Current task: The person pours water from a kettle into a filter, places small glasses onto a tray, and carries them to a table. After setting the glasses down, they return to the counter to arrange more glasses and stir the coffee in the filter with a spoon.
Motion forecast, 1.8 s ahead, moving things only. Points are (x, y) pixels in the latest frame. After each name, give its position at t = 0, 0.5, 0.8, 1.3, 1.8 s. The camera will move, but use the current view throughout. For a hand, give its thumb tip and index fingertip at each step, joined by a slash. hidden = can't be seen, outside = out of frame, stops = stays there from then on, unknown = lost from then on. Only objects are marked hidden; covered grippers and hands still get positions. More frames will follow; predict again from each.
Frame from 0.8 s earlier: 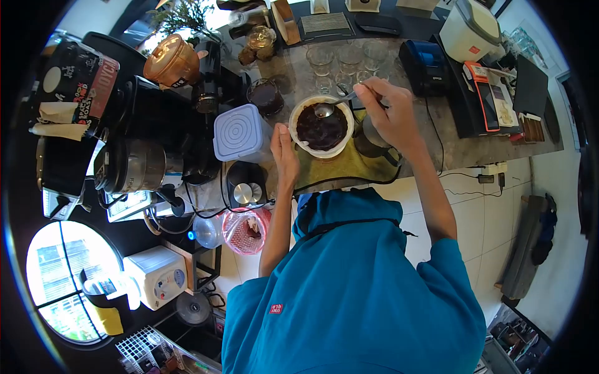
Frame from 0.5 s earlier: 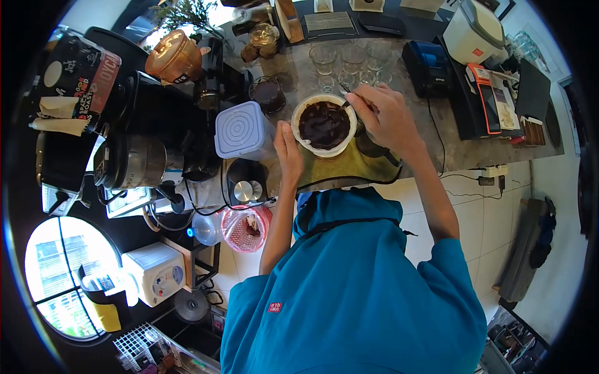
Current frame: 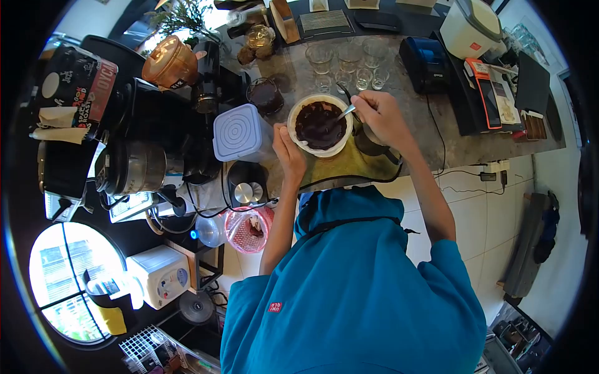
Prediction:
right hand: (355, 101)/(360, 112) (355, 94)/(366, 100) (348, 102)/(355, 108) (359, 95)/(368, 108) (349, 107)/(359, 114)

